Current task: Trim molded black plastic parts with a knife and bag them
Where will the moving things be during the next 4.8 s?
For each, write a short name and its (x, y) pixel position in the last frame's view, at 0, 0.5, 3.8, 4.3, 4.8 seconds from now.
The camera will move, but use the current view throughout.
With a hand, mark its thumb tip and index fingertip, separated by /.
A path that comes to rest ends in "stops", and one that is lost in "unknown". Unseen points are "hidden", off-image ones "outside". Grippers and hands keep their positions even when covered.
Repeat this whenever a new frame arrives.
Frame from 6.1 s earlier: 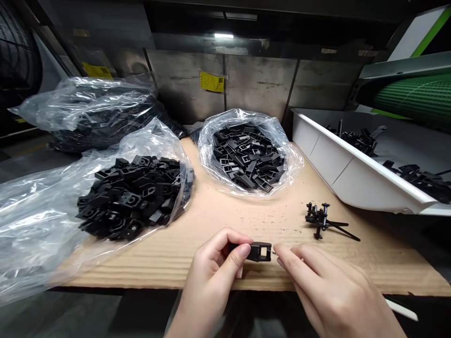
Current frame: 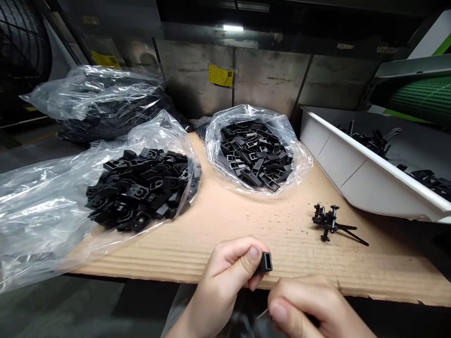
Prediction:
small trimming knife: (278, 264) (279, 266) hidden outside (276, 199)
black plastic sprue with long stem: hidden hidden hidden (438, 19) (253, 214)
black plastic latch piece: hidden hidden hidden (407, 28) (236, 200)
left hand: (261, 248)/(263, 283) (267, 252)/(269, 292) unknown

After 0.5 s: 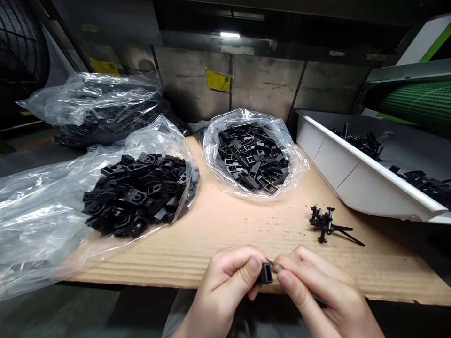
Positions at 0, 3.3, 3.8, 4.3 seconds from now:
small trimming knife: (276, 269) hidden outside (273, 202)
black plastic sprue with long stem: hidden hidden (420, 30) (250, 218)
black plastic latch piece: hidden hidden (392, 38) (233, 204)
right hand: (279, 273)/(275, 300) outside outside/(430, 1) (251, 204)/(262, 217)

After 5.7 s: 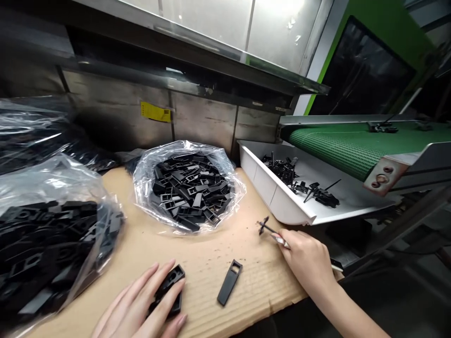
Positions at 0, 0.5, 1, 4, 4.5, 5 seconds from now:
small trimming knife: (281, 241) (288, 279) (227, 319) hidden hidden (225, 310)
black plastic sprue with long stem: (265, 226) (271, 237) stops
black plastic base with round hole: hidden (174, 318) (205, 315) hidden hidden (202, 315)
right hand: (279, 239)/(282, 240) (275, 298)/(273, 249) (237, 327)/(222, 316) unknown

